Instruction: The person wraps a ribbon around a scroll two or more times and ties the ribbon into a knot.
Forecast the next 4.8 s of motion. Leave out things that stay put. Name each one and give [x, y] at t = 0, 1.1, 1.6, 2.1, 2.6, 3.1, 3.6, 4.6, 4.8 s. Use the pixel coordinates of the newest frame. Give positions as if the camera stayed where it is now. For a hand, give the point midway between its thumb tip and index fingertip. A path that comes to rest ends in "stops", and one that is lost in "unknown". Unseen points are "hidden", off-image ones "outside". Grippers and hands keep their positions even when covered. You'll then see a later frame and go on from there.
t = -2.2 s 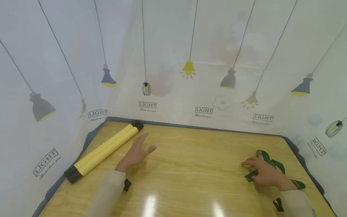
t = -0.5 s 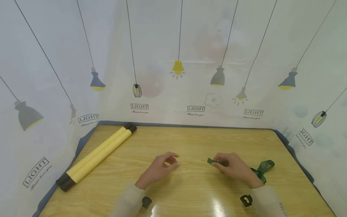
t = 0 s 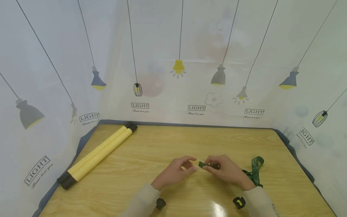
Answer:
green patterned ribbon: [254, 172] [254, 174] [254, 170] [239, 182] [217, 168] [212, 163] [211, 161] [204, 162] [203, 165]
left hand: [196, 161] [192, 166] [187, 163] [179, 159] [169, 156] [157, 153] [146, 153] [131, 157] [129, 159]
right hand: [202, 165] [202, 170] [206, 170] [212, 169] [218, 167] [226, 165] [235, 162] [244, 162] [241, 164]

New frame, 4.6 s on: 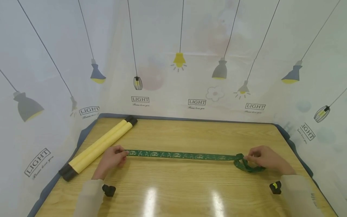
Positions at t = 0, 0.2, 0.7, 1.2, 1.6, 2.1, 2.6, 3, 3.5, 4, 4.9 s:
yellow scroll with dark end caps: [101, 146] [101, 146] [101, 146] [101, 146] [101, 146] [101, 146] [100, 146] [100, 146] [103, 144] [120, 141] [157, 152]
left hand: [131, 151] [129, 153] [130, 155] [129, 149] [127, 137] [122, 131] [116, 134] [116, 135] [118, 133] [129, 128] [160, 133]
right hand: [243, 157] [241, 159] [239, 162] stops

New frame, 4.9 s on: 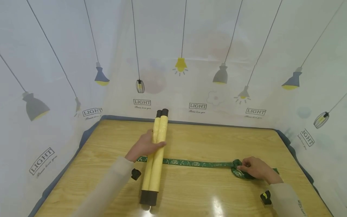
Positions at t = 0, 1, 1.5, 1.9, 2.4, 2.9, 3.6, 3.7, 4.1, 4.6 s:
yellow scroll with dark end caps: [156, 153] [185, 163] [186, 166] stops
left hand: [160, 134] [186, 144] [188, 148] [188, 147] [184, 144] [173, 150] [157, 158] stops
right hand: [238, 166] [238, 166] [238, 166] [237, 165] [237, 165] [237, 165] [233, 163] [230, 161] [217, 161] [220, 170]

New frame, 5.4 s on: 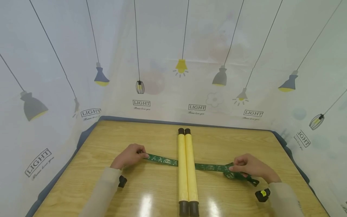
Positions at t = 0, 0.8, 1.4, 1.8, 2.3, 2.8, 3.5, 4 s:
left hand: [149, 154] [139, 151] [133, 150] [126, 150] [110, 148] [106, 152] [98, 150] [100, 153]
right hand: [233, 167] [240, 170] [236, 171] [244, 168] [258, 168] [251, 184] [259, 161] [266, 155]

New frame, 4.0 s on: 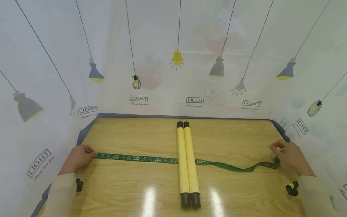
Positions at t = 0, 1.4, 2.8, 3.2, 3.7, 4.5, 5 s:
green patterned ribbon: [196, 162] [177, 162] [177, 161] [177, 161] [177, 161] [190, 148] [190, 148]
left hand: [99, 150] [147, 156] [165, 137] [174, 137] [185, 141] [191, 146] [189, 139]
right hand: [265, 145] [231, 165] [218, 137] [208, 135] [197, 137] [191, 149] [193, 152]

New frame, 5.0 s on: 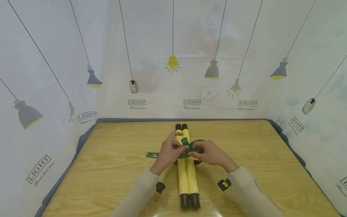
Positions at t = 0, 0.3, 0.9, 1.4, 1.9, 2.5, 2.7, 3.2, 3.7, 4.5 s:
green patterned ribbon: [188, 149] [187, 151] [186, 151] [186, 150] [186, 149] [186, 150] [186, 153] [185, 157] stops
left hand: [186, 140] [186, 151] [183, 149] [174, 145] [161, 143] [149, 143] [146, 145] [137, 149] [135, 153] [119, 156]
right hand: [191, 153] [191, 152] [196, 150] [198, 144] [210, 141] [221, 140] [226, 142] [228, 147] [229, 152] [246, 150]

